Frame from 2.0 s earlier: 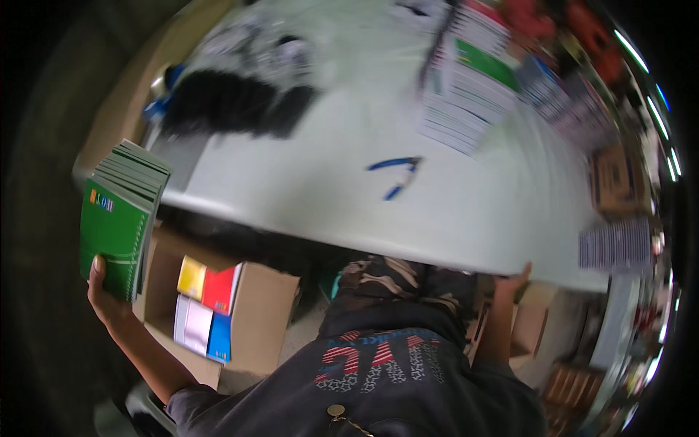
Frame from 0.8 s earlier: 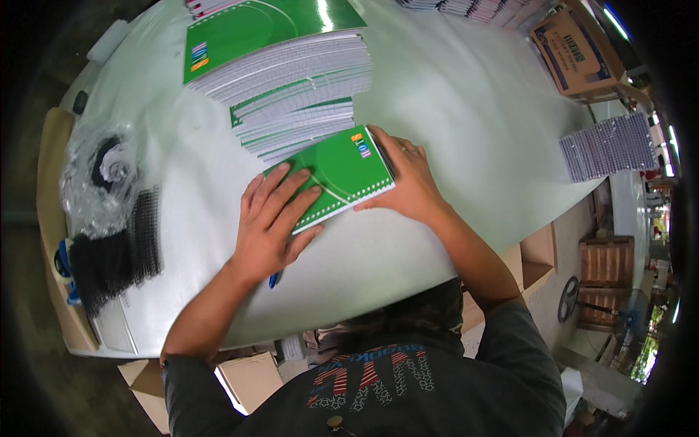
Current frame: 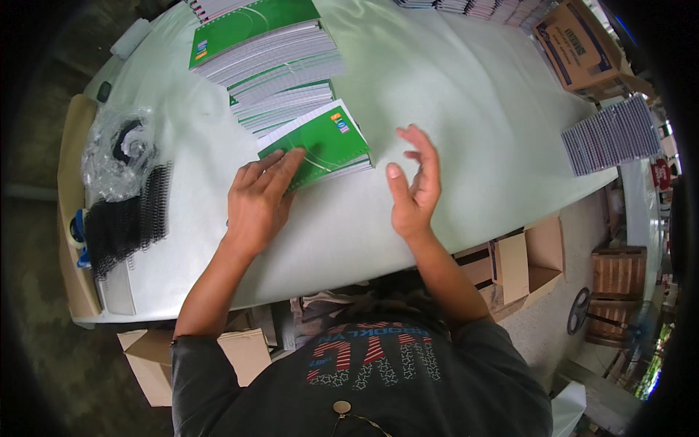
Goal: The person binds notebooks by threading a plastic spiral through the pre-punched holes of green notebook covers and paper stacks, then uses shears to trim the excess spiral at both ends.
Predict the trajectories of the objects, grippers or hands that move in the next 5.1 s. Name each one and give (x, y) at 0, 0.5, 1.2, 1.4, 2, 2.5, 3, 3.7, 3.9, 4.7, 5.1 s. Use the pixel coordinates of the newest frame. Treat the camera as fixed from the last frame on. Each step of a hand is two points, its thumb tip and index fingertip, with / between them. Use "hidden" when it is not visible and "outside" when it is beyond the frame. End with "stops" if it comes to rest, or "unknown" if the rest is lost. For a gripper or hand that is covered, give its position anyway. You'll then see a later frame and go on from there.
green notebook: hidden (310, 134) (341, 215) (345, 216) (349, 216) (353, 229) (348, 228) (361, 224) (359, 224) (350, 252) (349, 261)
clear plastic bag with scraps: (120, 151) (120, 151) (120, 151) (120, 151) (159, 122) (166, 127) stops
small bunch of black spirals: hidden hidden hidden hidden hidden (144, 209) (223, 217) (219, 232) stops
black spiral coil: hidden hidden hidden hidden hidden hidden hidden (300, 221) (298, 213) (295, 243) (308, 258)
left hand: (288, 185)/(299, 153) (276, 166)/(280, 136) (317, 243)/(307, 222) (269, 224)/(259, 182) (229, 122)/(233, 103) (189, 198)/(177, 192) (230, 211)/(217, 205) (297, 225)/(290, 231) (292, 220)/(285, 224) (297, 259)/(295, 237) (297, 267)/(295, 248)
right hand: (390, 166)/(412, 129) (363, 205)/(368, 166) (376, 230)/(380, 205) (362, 227)/(358, 209) (365, 226)/(355, 205) (367, 233)/(354, 220) (360, 235)/(348, 221) (373, 231)/(364, 216) (371, 232)/(363, 216) (359, 256)/(347, 240) (353, 264)/(341, 250)

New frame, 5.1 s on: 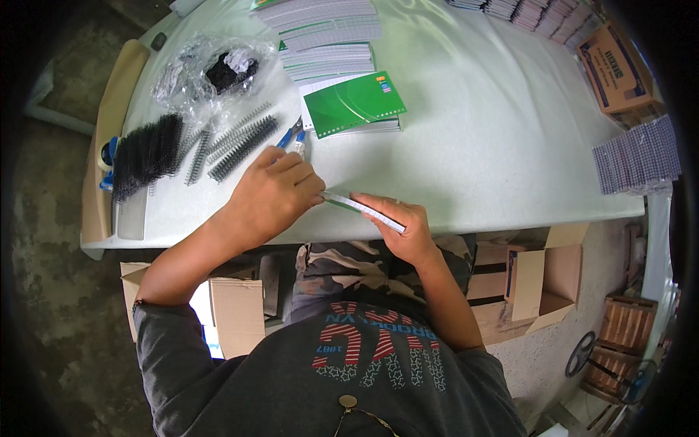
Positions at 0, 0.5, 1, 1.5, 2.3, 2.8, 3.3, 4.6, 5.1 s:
green notebook: (364, 211) (348, 225) (358, 233) (362, 228) (384, 211) (392, 217) (407, 193) (406, 207) (408, 208)
blue-handled cutters: (295, 135) (295, 135) (295, 135) (295, 135) (295, 135) (295, 135) (287, 164) (346, 234) (332, 213)
black spiral coil: (323, 196) (290, 195) (292, 200) (300, 183) (314, 178) (379, 209) (351, 183) (386, 226) (386, 225)
left hand: (311, 203)/(313, 181) (331, 246)/(275, 180) (347, 293)/(339, 244) (366, 279)/(354, 209) (374, 219)/(388, 197) (376, 210)/(375, 176) (294, 184)/(280, 164) (340, 221)/(367, 246) (321, 235)/(311, 206)
right hand: (367, 216)/(358, 196) (354, 229)/(342, 210) (358, 223)/(349, 200) (342, 235)/(345, 183) (360, 212)/(384, 149) (391, 220)/(381, 183) (351, 194)/(355, 179) (337, 188)/(357, 191) (340, 182)/(359, 192)

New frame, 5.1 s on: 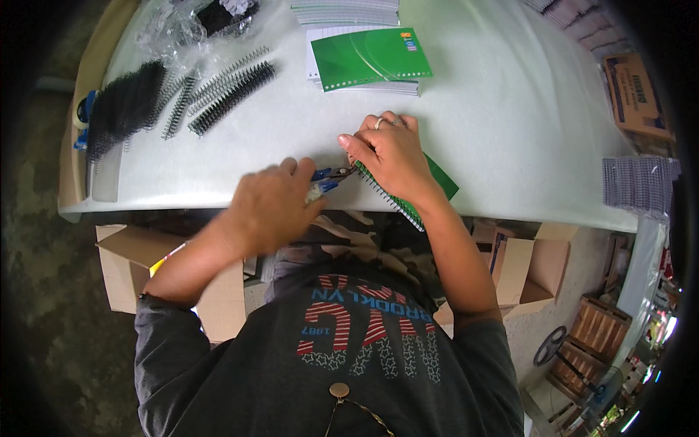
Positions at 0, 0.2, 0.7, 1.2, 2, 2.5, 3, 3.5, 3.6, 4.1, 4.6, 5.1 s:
green notebook: (421, 186) (416, 186) (456, 168) (525, 153) stops
green notebook: hidden hidden hidden (361, 46) (384, 155) (386, 145) (385, 143) (383, 153) (381, 154) (380, 168) (336, 203) (350, 202)
blue-handled cutters: (328, 179) (274, 135) (259, 130) stops
black spiral coil: (389, 198) (383, 195) (466, 185) (532, 180) (513, 173) stops
black spiral coil: hidden hidden hidden hidden hidden (227, 70) (322, 115) (306, 120) (309, 123) (332, 147) (293, 174) (278, 156)
left hand: (313, 203)/(303, 168) (275, 154)/(274, 115) (248, 29)/(245, 10) (330, 69)/(331, 55) (296, 120)/(311, 98) (235, 74)/(226, 73) (317, 114)/(303, 132) (319, 125)/(318, 112) (318, 137)/(328, 111) (318, 155)/(323, 140) (306, 186)/(210, 126) (326, 239)/(298, 173)
right hand: (341, 144)/(360, 156) (337, 148)/(350, 156) (391, 162)/(395, 140) (468, 137)/(470, 105) (392, 170)/(387, 142) (395, 156)/(388, 133) (397, 156)/(392, 131) (388, 164)/(383, 142) (394, 159)/(389, 135) (381, 175)/(373, 153) (349, 209)/(338, 184) (357, 203)/(350, 168)

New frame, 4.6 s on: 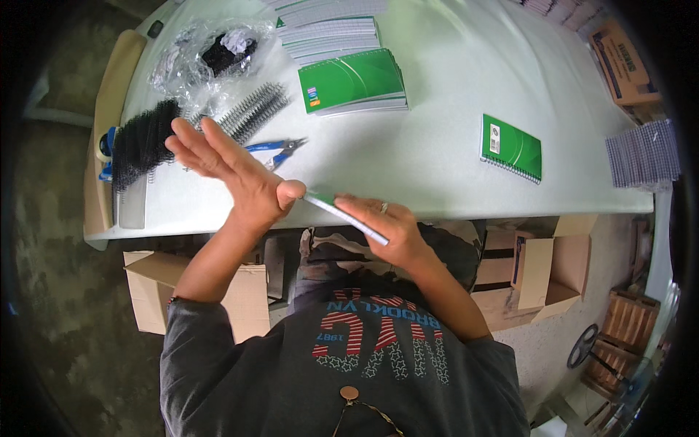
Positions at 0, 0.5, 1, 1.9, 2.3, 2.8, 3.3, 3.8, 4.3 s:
green notebook: (345, 216) (358, 214) (369, 203) (385, 217) (388, 208) (380, 213) (370, 227) (448, 197) (420, 202)
blue-handled cutters: (275, 152) (275, 152) (275, 152) (275, 152) (275, 152) (275, 152) (275, 152) (275, 152) (293, 158)
black spiral coil: (304, 192) (291, 178) (319, 159) (445, 146) (386, 186) (383, 189) (370, 215) (447, 185) (408, 197)
left hand: (316, 202)/(228, 153) (341, 253)/(310, 192) (362, 269)/(346, 191) (388, 240)/(383, 173) (369, 195)/(370, 180) (368, 198)/(371, 184) (348, 221)/(352, 214) (396, 259)/(388, 240) (294, 170)/(295, 159)
right hand: (359, 222)/(344, 199) (366, 216)/(355, 183) (358, 216)/(361, 176) (364, 217)/(394, 145) (392, 204)/(396, 170) (382, 204)/(392, 190) (377, 230)/(381, 207) (484, 140)/(470, 138) (406, 146)/(398, 158)

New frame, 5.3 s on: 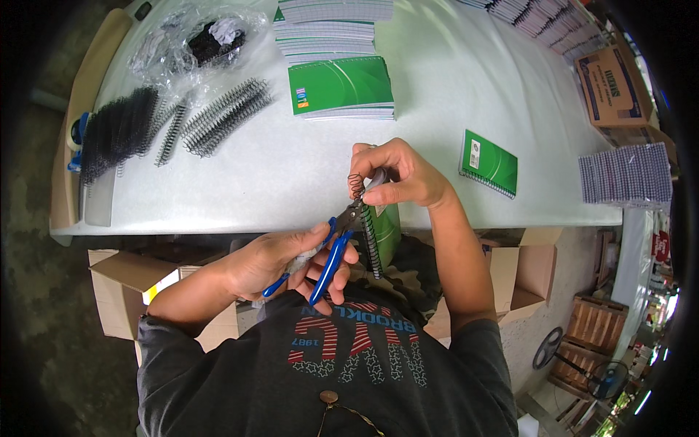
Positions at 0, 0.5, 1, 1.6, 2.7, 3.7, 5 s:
green notebook: (382, 227) (378, 228) (381, 234) (383, 225) (518, 144) (494, 152) (494, 143)
blue-handled cutters: (325, 249) (325, 245) (306, 251) (260, 148) stops
black spiral coil: (367, 227) (365, 228) (371, 239) (369, 234) hidden (497, 130) (502, 126)
left hand: (320, 216)/(353, 263) (319, 215)/(347, 260) (300, 215)/(325, 271) (259, 155)/(252, 127) (518, 150)/(500, 135) (468, 172)/(467, 155) (251, 120)/(240, 121)
right hand: (368, 205)/(358, 195) (357, 197)/(346, 189) (355, 204)/(340, 192) (339, 154)/(338, 157) (488, 163)/(508, 139) (497, 181)/(516, 170) (365, 179)/(354, 155)

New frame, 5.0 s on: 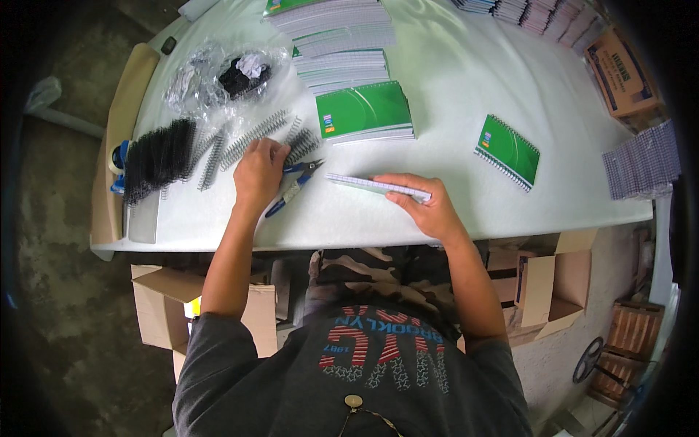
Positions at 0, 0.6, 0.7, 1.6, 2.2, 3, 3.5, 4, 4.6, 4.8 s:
green notebook: (378, 187) (382, 184) (382, 184) (385, 182) (384, 181) (376, 196) (369, 217) (386, 226) (381, 228) (372, 234)
black spiral coil: hidden (237, 129) (258, 131) (327, 166) (328, 163) (333, 177) (318, 190) (335, 190) (335, 193) (359, 225)
left hand: (284, 148)/(275, 150) (252, 116)/(243, 115) (267, 126)/(257, 122) (322, 172)/(328, 169) (321, 163)/(319, 182) (333, 183)/(339, 160) (348, 227)/(292, 150) (368, 293)/(360, 225) (378, 278)/(367, 224) (385, 249)/(336, 167)
right hand: (391, 197)/(379, 176) (394, 194)/(383, 176) (395, 193)/(384, 174) (397, 191)/(388, 173) (394, 192)/(387, 173) (385, 205)/(377, 184) (382, 225)/(362, 201) (378, 232)/(374, 203) (374, 229)/(373, 188) (362, 239)/(362, 194)

